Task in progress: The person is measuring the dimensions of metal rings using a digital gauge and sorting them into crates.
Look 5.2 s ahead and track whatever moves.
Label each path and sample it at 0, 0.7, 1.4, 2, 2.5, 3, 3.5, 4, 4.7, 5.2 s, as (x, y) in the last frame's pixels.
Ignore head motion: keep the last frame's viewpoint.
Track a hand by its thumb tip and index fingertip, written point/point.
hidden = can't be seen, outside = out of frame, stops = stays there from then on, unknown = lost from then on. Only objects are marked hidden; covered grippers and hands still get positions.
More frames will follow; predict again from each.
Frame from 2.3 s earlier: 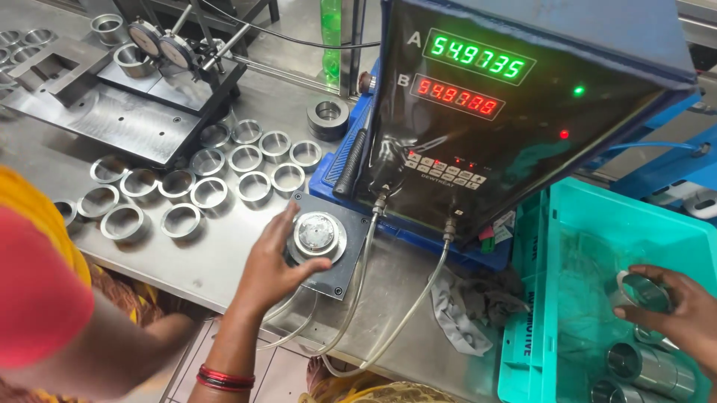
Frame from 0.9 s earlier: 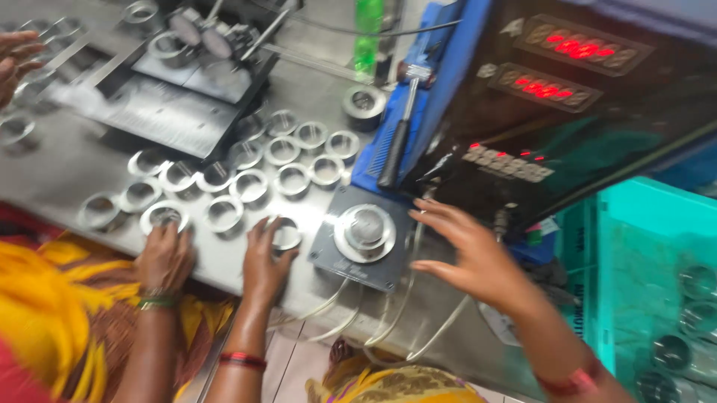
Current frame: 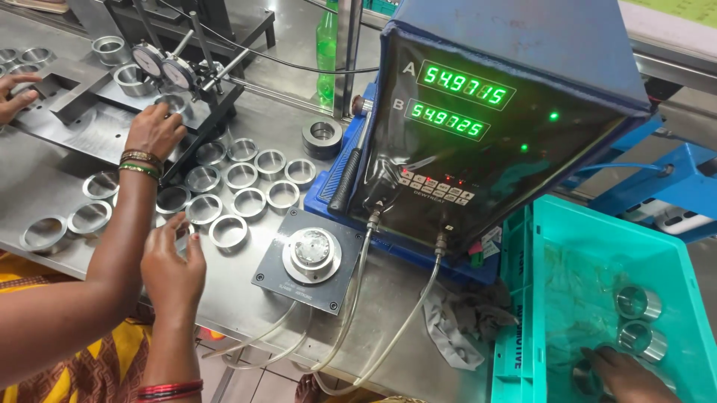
shiny steel ring: (311, 251) (311, 252) (221, 266) (227, 265) (215, 267) (192, 255) (166, 242) stops
shiny steel ring: (588, 375) (614, 316) (296, 252) (296, 251) (295, 254) (304, 264) (304, 264) (304, 264) (299, 250) (208, 230)
shiny steel ring: hidden hidden hidden hidden hidden hidden (606, 385) (604, 371) (596, 333) (302, 248)
left hand: (200, 236)/(191, 216) (321, 279)/(299, 224) (239, 279)/(201, 241) (249, 276)/(225, 236) (233, 283)/(217, 240) (198, 275)/(220, 240) (238, 253)/(241, 241) (280, 241)/(277, 227) (319, 276)/(286, 199) (242, 243)/(170, 192)
right hand: (604, 390)/(583, 351) (603, 329)/(604, 290) (289, 278)/(289, 223) (291, 279)/(293, 226) (282, 283)/(301, 233) (600, 362)/(599, 347) outside/(618, 366) (608, 391)/(593, 371) (581, 357)/(586, 304) (283, 280)/(283, 230)

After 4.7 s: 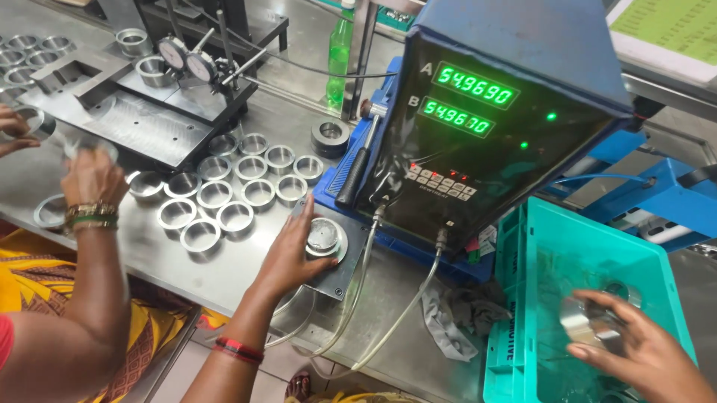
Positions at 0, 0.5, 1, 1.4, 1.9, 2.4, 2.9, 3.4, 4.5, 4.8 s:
shiny steel ring: (322, 236) (239, 213) (235, 262) (215, 241) (199, 238) stops
shiny steel ring: (590, 325) (321, 237) (315, 240) (324, 241) (324, 241) (325, 237) (276, 211) (247, 271) (229, 251) (229, 251)
shiny steel ring: hidden hidden hidden hidden (600, 333) (613, 308) (336, 236) (319, 236) stops
left hand: (337, 262)/(310, 189) (270, 227)/(206, 176) (258, 274)/(225, 242) (241, 254)/(200, 224) (259, 238)/(252, 222) (340, 263)/(315, 213) (290, 236)/(255, 186) (261, 285)/(231, 253) (244, 253)/(231, 233) (336, 240)/(301, 209)
right hand: (577, 343)/(581, 298) (306, 263)/(308, 216) (307, 267)/(317, 210) (590, 304)/(596, 281) (601, 335)/(597, 325) (601, 329)/(604, 284) (322, 263)/(324, 215) (307, 258)/(311, 212) (617, 287)/(609, 274) (600, 301)/(607, 266)

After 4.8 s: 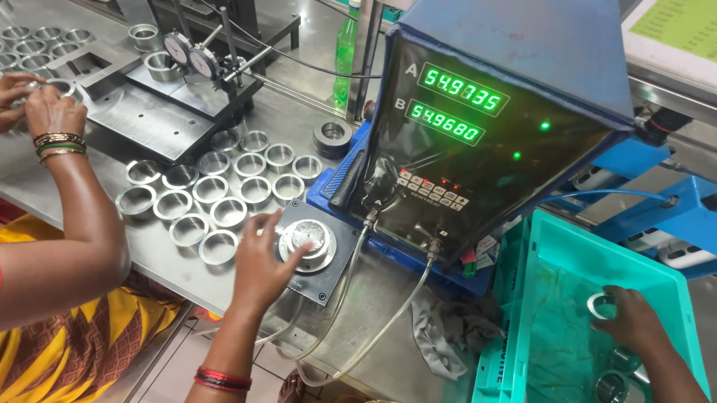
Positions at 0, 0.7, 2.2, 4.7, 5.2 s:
shiny steel ring: (306, 240) (258, 219) (197, 242) hidden hidden
shiny steel ring: (605, 306) (320, 238) (307, 241) hidden hidden
left hand: (311, 245)/(279, 212) (270, 233)/(229, 184) (227, 245)/(190, 217) unknown
right hand: (597, 325)/(608, 288) (294, 262)/(295, 213) (643, 399)/(626, 359) outside outside

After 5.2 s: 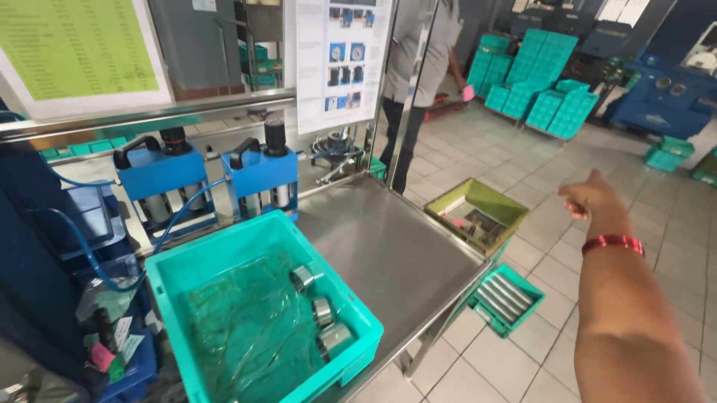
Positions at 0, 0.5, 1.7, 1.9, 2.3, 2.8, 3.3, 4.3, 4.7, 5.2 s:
shiny steel ring: hidden hidden hidden hidden (241, 305) outside outside outside outside outside
right hand: (561, 191)/(596, 171) (422, 243)/(412, 237) (308, 311)/(292, 305) (311, 311)/(290, 305) (224, 342)/(199, 298) outside outside outside outside/(54, 390) (314, 319)/(295, 299)

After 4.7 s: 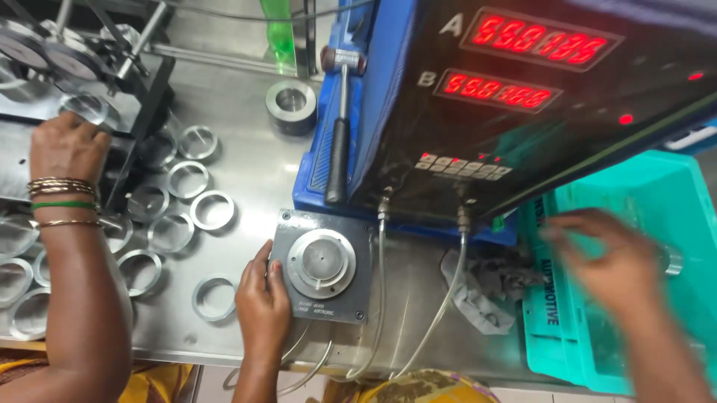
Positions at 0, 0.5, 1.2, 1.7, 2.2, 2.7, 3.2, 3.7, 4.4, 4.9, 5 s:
shiny steel ring: (215, 299) (226, 292) (259, 284) (222, 265) stops
shiny steel ring: (322, 260) (322, 260) (322, 260) (326, 260) (214, 288) (210, 284) (235, 243) stops
shiny steel ring: hidden (664, 282) (654, 284) (621, 292) (327, 282) (319, 279) (335, 274) (340, 277) (332, 273) (326, 272) (328, 268)
shiny steel ring: hidden hidden hidden hidden hidden hidden hidden (632, 294) (621, 283) (524, 282) (518, 281)
left hand: (272, 266)/(269, 246) (237, 300)/(194, 294) (302, 291)/(275, 251) (360, 301)/(319, 244) (249, 311)/(176, 281) (231, 308)/(204, 285) (367, 298)/(322, 246) (286, 305)/(272, 288) (366, 302)/(306, 246) (336, 295)/(285, 256) (364, 293)/(308, 252)
right hand: (544, 245)/(549, 226) (684, 300)/(671, 264) (661, 302)/(644, 266) (630, 336)/(605, 261) (322, 319)/(308, 259) (333, 321)/(322, 254) (685, 322)/(676, 294) (639, 288)/(628, 269) (616, 319)/(602, 250) (526, 321)/(506, 254) (518, 320)/(499, 254)

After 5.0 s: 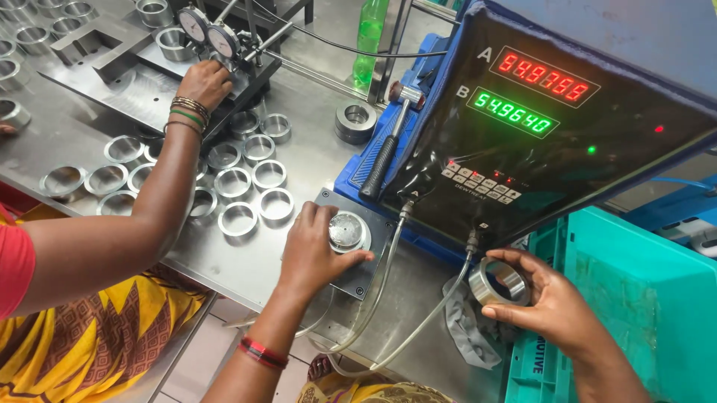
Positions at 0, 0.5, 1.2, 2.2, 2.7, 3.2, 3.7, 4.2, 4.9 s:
shiny steel ring: (344, 232) (344, 230) (269, 206) (206, 246) stops
shiny steel ring: (500, 284) (504, 287) (345, 232) (349, 237) (351, 230) (343, 232) (235, 257) (236, 265) (220, 257)
shiny steel ring: hidden hidden hidden outside (577, 368) (476, 308) (340, 227) (339, 235) (340, 229)
left hand: (367, 253)/(335, 206) (362, 270)/(334, 190) (304, 228)/(264, 172) (373, 262)/(340, 209) (297, 232)/(290, 220) (358, 253)/(335, 200) (264, 268)/(223, 225) (259, 275)/(234, 239) (357, 239)/(328, 201)
right hand: (490, 312)/(489, 258) (493, 314)/(491, 260) (335, 256)/(339, 209) outside/(653, 388) (639, 395)/(632, 374) unknown

